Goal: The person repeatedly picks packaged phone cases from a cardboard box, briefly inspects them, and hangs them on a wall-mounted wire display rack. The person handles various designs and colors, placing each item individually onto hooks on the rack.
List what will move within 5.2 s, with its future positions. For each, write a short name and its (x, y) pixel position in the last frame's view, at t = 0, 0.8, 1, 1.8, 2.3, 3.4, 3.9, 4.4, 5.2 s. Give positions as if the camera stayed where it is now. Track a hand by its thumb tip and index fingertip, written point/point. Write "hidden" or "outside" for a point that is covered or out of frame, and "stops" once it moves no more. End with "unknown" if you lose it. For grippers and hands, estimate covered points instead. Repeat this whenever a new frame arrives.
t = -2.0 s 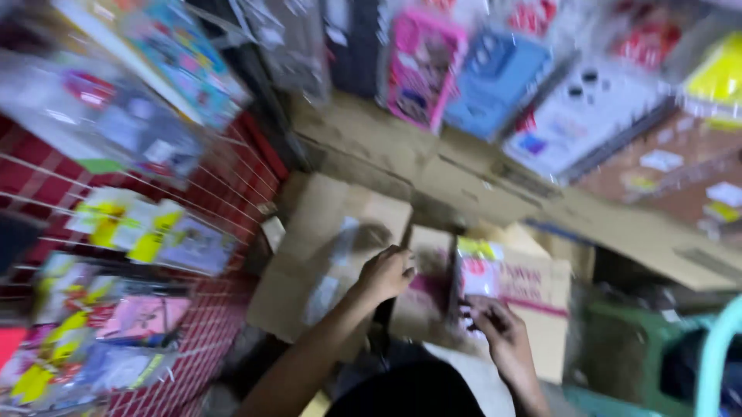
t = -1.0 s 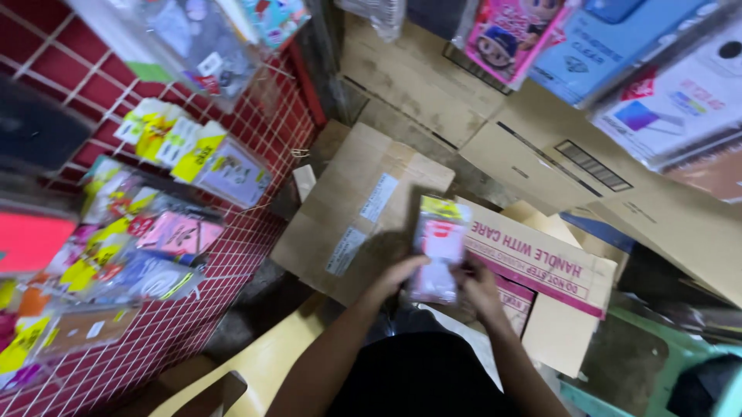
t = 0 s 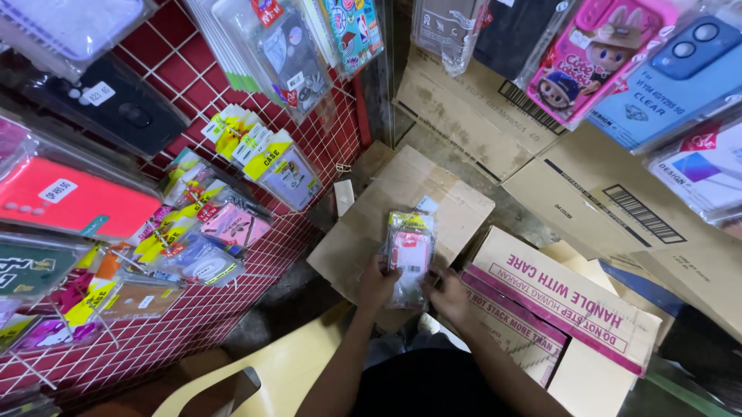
red striped 'WHITE' phone case in clear bag: (408, 264) (397, 258) (402, 254) (413, 251) (415, 258) (337, 77) (323, 69) (313, 70) (313, 70)
left hand: (400, 270)/(389, 261) (396, 262)/(418, 260) (404, 263)/(426, 249) (407, 264)/(375, 236) (407, 271)/(406, 260) (337, 94)/(326, 84) (329, 97)/(318, 92) (372, 183)/(358, 172) (404, 289)/(392, 277)
right hand: (422, 281)/(429, 266) (415, 296)/(409, 277) (418, 298)/(413, 278) (430, 280)/(427, 262) (440, 281)/(444, 255) unknown

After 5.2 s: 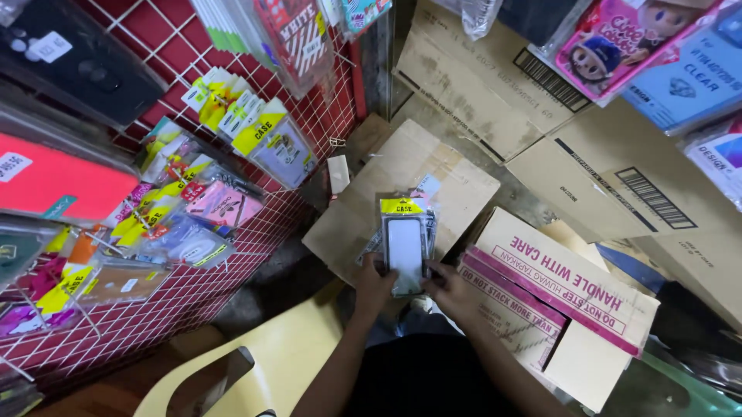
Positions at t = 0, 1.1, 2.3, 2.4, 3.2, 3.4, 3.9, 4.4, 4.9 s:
black phone case with yellow CASE header: (405, 247) (402, 258) (394, 266) (394, 266) (325, 194) (377, 226) (347, 234) (240, 236) (239, 230)
left hand: (396, 271)/(383, 258) (392, 286)/(377, 267) (400, 281)/(396, 262) (399, 282)/(396, 265) (331, 201)/(323, 191) (377, 226)/(373, 224) (353, 240)/(347, 230) (252, 241)/(236, 231) (245, 234)/(232, 227)
right hand: (421, 281)/(424, 263) (418, 285)/(411, 275) (428, 288)/(422, 282) (427, 288)/(421, 284) (457, 285)/(455, 266) (471, 283)/(468, 266) (457, 280)/(452, 266) (450, 277)/(445, 265) (451, 278)/(446, 266)

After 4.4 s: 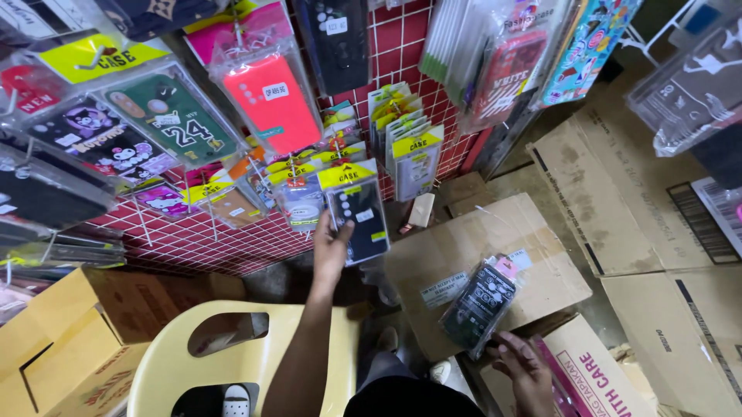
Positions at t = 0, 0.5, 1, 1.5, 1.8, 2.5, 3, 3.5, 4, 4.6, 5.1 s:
black phone case with yellow CASE header: (355, 213) (349, 208) (350, 186) stops
black phone case with white product text and pink tab: (481, 305) (481, 305) (481, 305) (486, 298) (488, 299) (528, 302) (554, 305) (554, 304) (545, 301) (533, 295) (536, 296)
left hand: (353, 223)/(345, 208) (346, 215)/(338, 203) (376, 265)/(368, 251) (464, 314)/(457, 291) (461, 316)/(457, 298) (485, 317)/(482, 294) (493, 343)/(494, 336) (487, 331)/(479, 294) (498, 343)/(499, 321) (490, 337)/(488, 317) (493, 341)/(495, 318)
right hand: (504, 349)/(503, 335) (505, 350)/(503, 336) (496, 345)/(499, 333) (478, 335)/(484, 321) (483, 335)/(489, 326) (520, 341)/(521, 325) (537, 343)/(539, 327) (506, 350)/(537, 324) (508, 351)/(537, 325) (510, 360)/(508, 360) (521, 372)/(514, 375)

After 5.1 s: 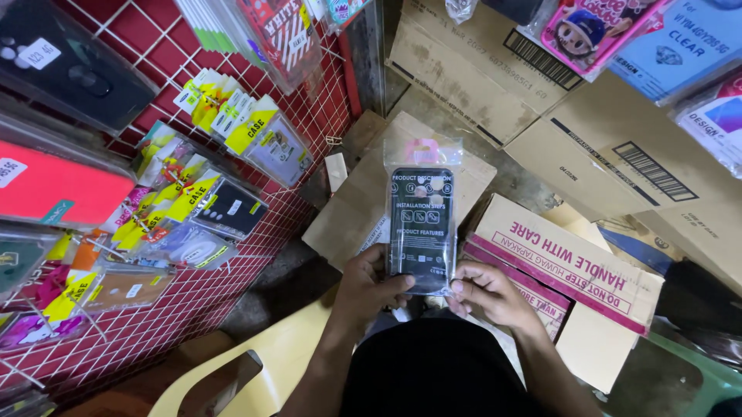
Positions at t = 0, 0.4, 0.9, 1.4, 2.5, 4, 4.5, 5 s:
black phone case with white product text and pink tab: (421, 224) (440, 224) (440, 227) (431, 221) (463, 246) (199, 160) (183, 134) (186, 126)
left hand: (413, 281)/(409, 257) (419, 282)/(415, 256) (416, 281)/(413, 266) (446, 280)/(422, 253) (426, 296)/(428, 269) (200, 190)/(201, 198) (188, 164)/(188, 170) (201, 181)/(187, 176)
right hand: (455, 288)/(452, 294) (438, 281)/(436, 274) (439, 283)/(437, 275) (432, 281)/(443, 257) (458, 268)/(448, 254) unknown

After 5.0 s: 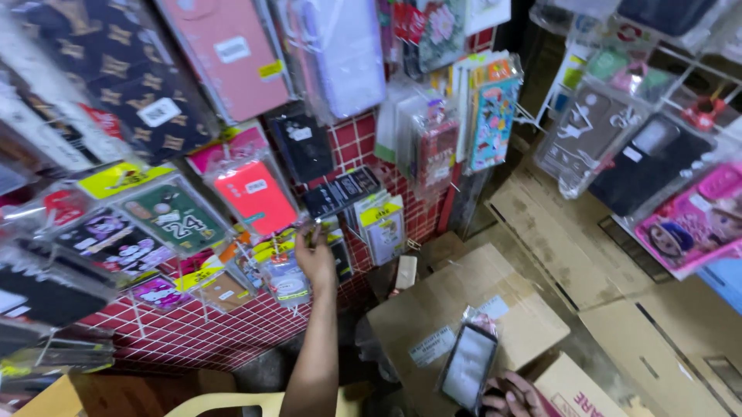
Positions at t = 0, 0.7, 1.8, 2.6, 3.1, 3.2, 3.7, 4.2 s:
black Stussy phone case with white inside: (468, 361) (476, 359) (541, 351) (554, 354) (531, 353) (534, 348) (516, 352) (503, 354)
left hand: (321, 232)/(314, 225) (456, 388)/(442, 365) (480, 396)/(475, 344) (483, 414)/(482, 403) (476, 393)/(468, 367) (477, 392)/(466, 360) (483, 404)/(478, 379) (475, 407)/(472, 385)
right hand: (510, 398)/(506, 376) outside/(499, 400) (531, 400)/(522, 381) (551, 404)/(540, 388) (525, 402)/(518, 385) (509, 410)/(520, 371) outside/(506, 385) (494, 416)/(501, 379)

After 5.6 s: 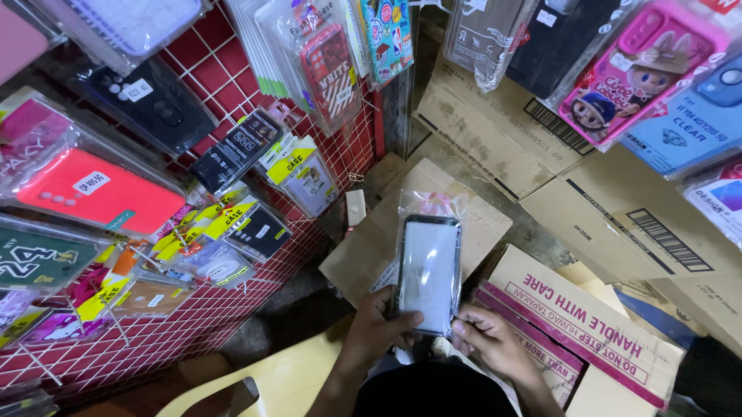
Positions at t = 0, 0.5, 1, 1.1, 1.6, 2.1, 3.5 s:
black Stussy phone case with white inside: (428, 271) (440, 278) (413, 258) (421, 258) (437, 261) (418, 267) (274, 239)
left hand: (420, 317)/(418, 304) (423, 321)/(423, 309) (416, 305)/(411, 298) (425, 308)/(417, 297) (449, 324)/(424, 291) (417, 316)/(411, 298) (286, 268)/(278, 265)
right hand: (456, 326)/(455, 338) (451, 326)/(443, 319) (440, 325)/(447, 306) (436, 336)/(437, 306) (464, 313)/(467, 297) (436, 323)/(440, 309) (468, 317)/(461, 302)

